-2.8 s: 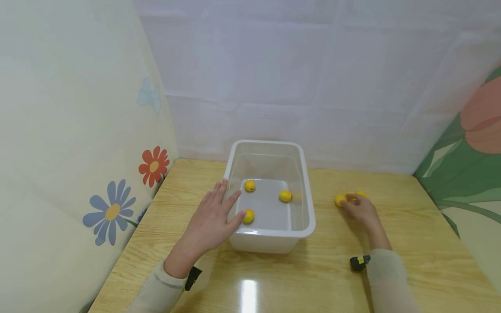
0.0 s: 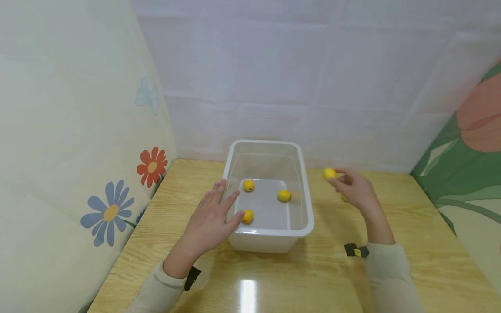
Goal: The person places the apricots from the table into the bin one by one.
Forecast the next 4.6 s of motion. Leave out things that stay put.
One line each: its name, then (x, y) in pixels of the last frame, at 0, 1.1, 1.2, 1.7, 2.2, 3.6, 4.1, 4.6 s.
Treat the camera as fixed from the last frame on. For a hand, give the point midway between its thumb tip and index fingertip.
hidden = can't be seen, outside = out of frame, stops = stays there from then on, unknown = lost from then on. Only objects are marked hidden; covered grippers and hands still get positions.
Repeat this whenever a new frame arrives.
yellow apricot: (330, 174) (311, 164) (309, 164) (303, 162) (259, 192) stops
right hand: (323, 173) (303, 164) (302, 164) (296, 161) (299, 161) (338, 172) (346, 179) (346, 185)

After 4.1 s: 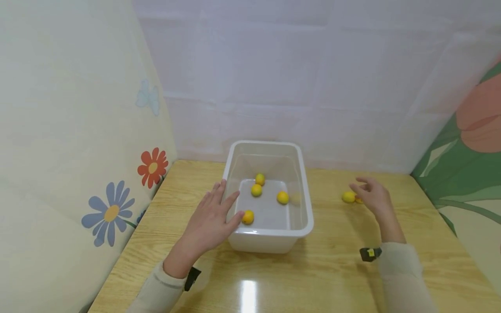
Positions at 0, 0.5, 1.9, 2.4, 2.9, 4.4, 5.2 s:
greenish-yellow apricot: (348, 197) (348, 197) (347, 197) (346, 195) (346, 193) (336, 176) (318, 174)
right hand: (345, 179) (345, 186) (343, 195) (340, 195) (341, 193) (329, 177) (311, 174)

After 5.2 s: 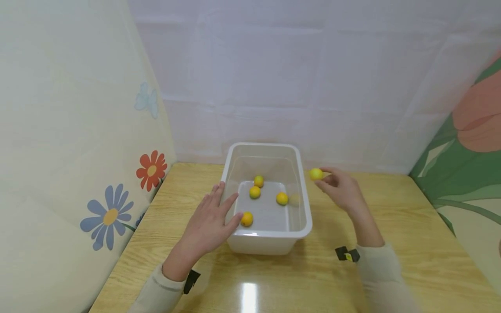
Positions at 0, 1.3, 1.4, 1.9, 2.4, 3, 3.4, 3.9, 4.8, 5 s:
greenish-yellow apricot: (315, 175) (270, 185) stops
right hand: (309, 175) (312, 175) (316, 175) (329, 180) (336, 183) (341, 191) (339, 196) stops

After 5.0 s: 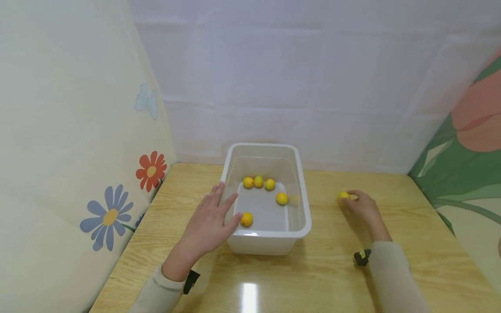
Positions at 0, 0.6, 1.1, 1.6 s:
orange-yellow apricot: (344, 197) (341, 190) (332, 179) (310, 174)
right hand: (337, 196) (333, 188) (325, 178) (304, 173)

